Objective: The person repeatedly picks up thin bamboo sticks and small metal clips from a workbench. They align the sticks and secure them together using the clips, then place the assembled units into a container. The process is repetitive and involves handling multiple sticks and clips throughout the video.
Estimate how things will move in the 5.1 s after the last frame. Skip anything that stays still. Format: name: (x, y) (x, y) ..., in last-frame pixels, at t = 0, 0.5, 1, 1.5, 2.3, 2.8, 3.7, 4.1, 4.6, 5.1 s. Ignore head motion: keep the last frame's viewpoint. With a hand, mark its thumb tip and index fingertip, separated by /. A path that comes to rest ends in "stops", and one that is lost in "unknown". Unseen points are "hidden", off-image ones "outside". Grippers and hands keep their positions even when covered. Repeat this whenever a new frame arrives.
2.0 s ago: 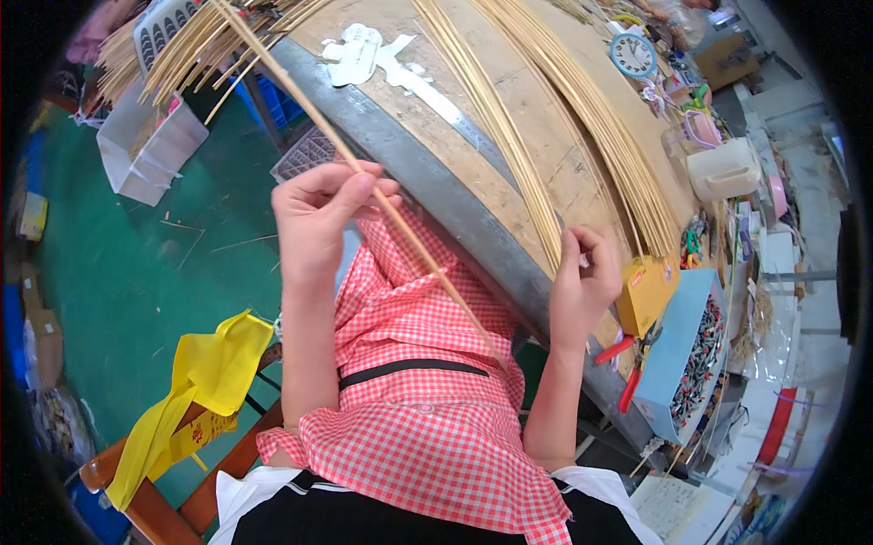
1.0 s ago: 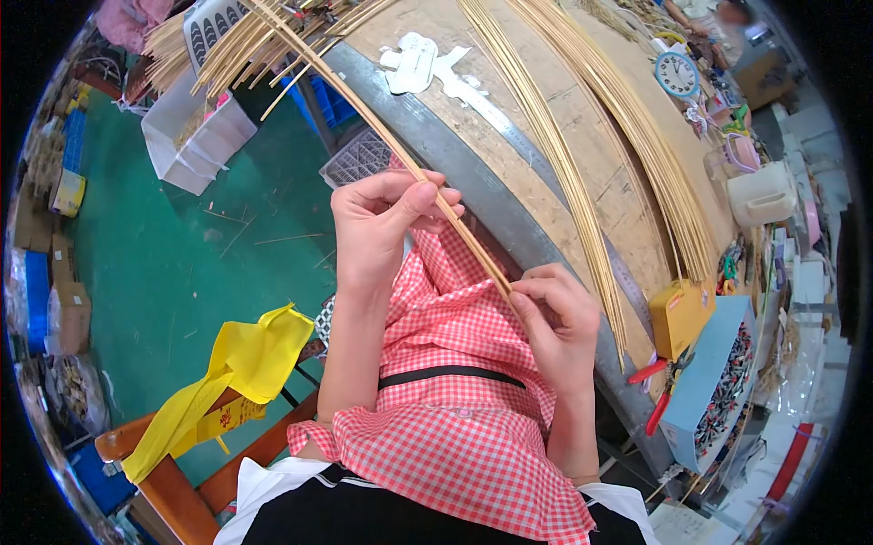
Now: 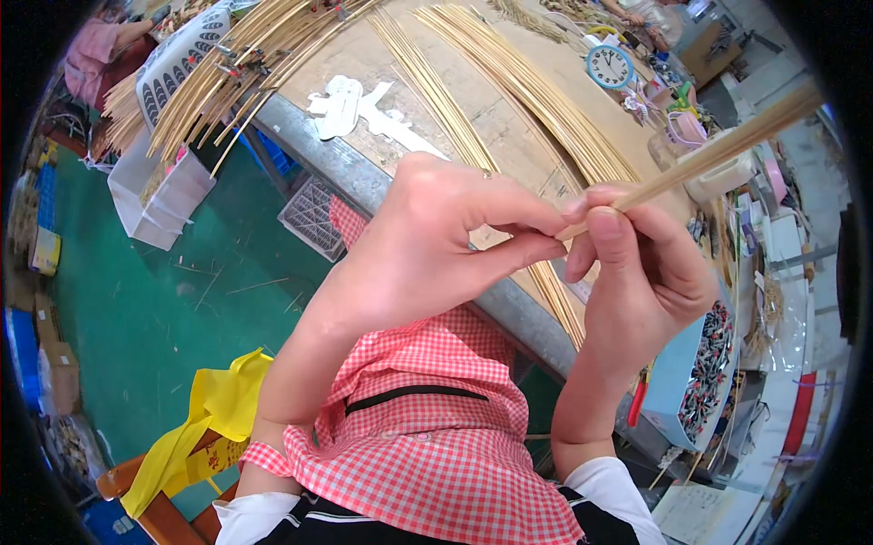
bunch of thin bamboo sticks: (668, 178) (676, 184) (638, 191) (609, 172) (576, 180) (543, 212) (575, 227) (577, 244) (577, 262) (577, 262)
small dark metal clip: hidden hidden hidden hidden hidden hidden (539, 294) (542, 292) (533, 291) (531, 313)
left hand: (538, 246)/(558, 224) (543, 230)/(564, 209) (486, 248)/(494, 233) (476, 247)/(482, 227) (477, 247)/(484, 250) (435, 273)/(444, 273) (451, 288)/(458, 289) (456, 293)/(463, 296) (465, 301)/(469, 301) (461, 303)/(465, 306)
right hand: (592, 209)/(598, 190) (596, 202)/(599, 186) (505, 240)/(510, 232) (507, 219)/(510, 223) (704, 340)/(704, 335) (717, 352)/(727, 346) (529, 310)/(534, 269) (544, 299)/(533, 275) (540, 297)/(528, 275) (561, 287)/(555, 263)

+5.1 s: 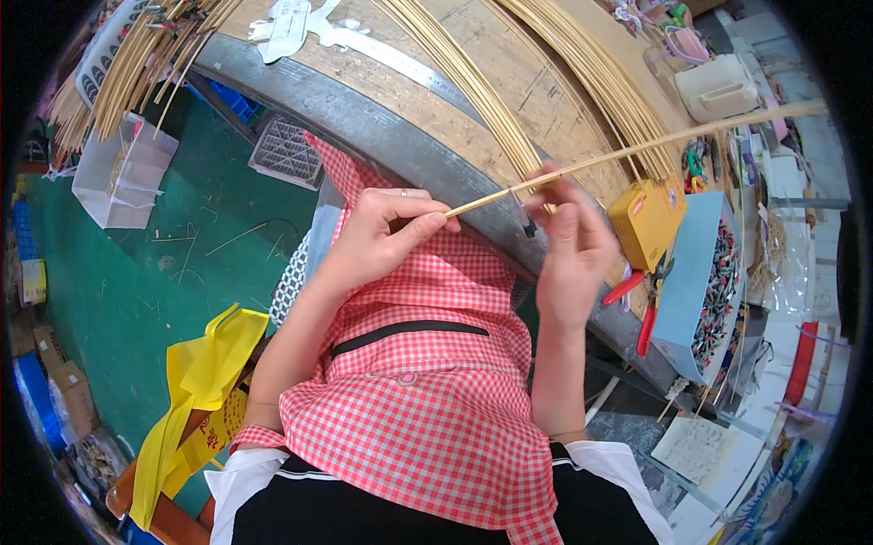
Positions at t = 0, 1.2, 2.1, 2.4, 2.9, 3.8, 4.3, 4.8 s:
bunch of thin bamboo sticks: (580, 166) (511, 224) (588, 203) (567, 178) (559, 167) (526, 150) (497, 172) (486, 184)
small gray metal clip: hidden hidden hidden hidden hidden (501, 178) (502, 193) (462, 210)
left hand: (444, 221)/(450, 225) (417, 241)/(429, 222) (419, 227)/(421, 229) (411, 214)/(411, 215) (410, 212)/(411, 209) (392, 193)/(399, 190) (408, 200)/(413, 195) (419, 204)/(422, 197)
right hand: (565, 195)/(554, 167) (557, 226)/(561, 204) (688, 229)/(690, 213) (697, 301)/(699, 301) (718, 290)/(718, 283) (512, 191)/(519, 175) (499, 204)/(496, 181) (474, 224)/(465, 200)

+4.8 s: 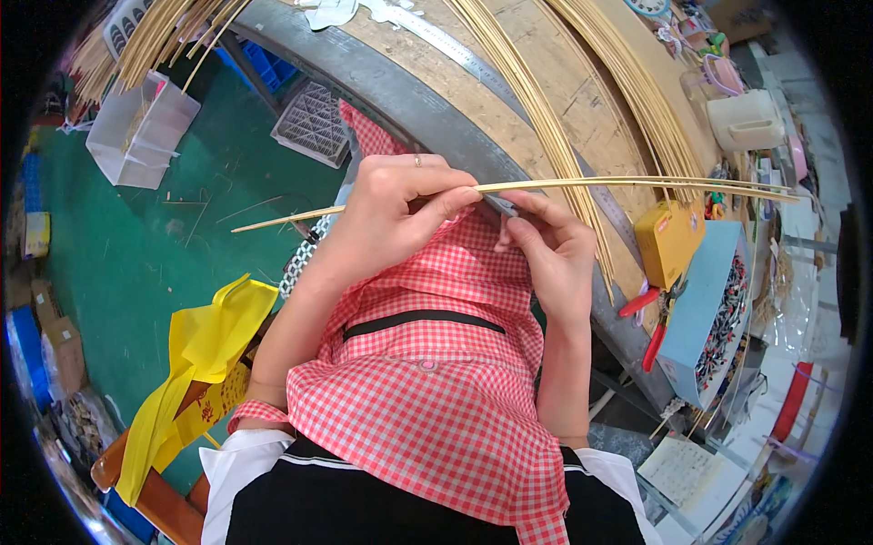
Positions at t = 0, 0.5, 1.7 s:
bunch of thin bamboo sticks: (532, 184) (534, 184) (560, 222)
small gray metal clip: (501, 206) (498, 204) (424, 249)
right hand: (511, 221)/(504, 196) (504, 218)/(501, 198) (488, 222)/(481, 212)

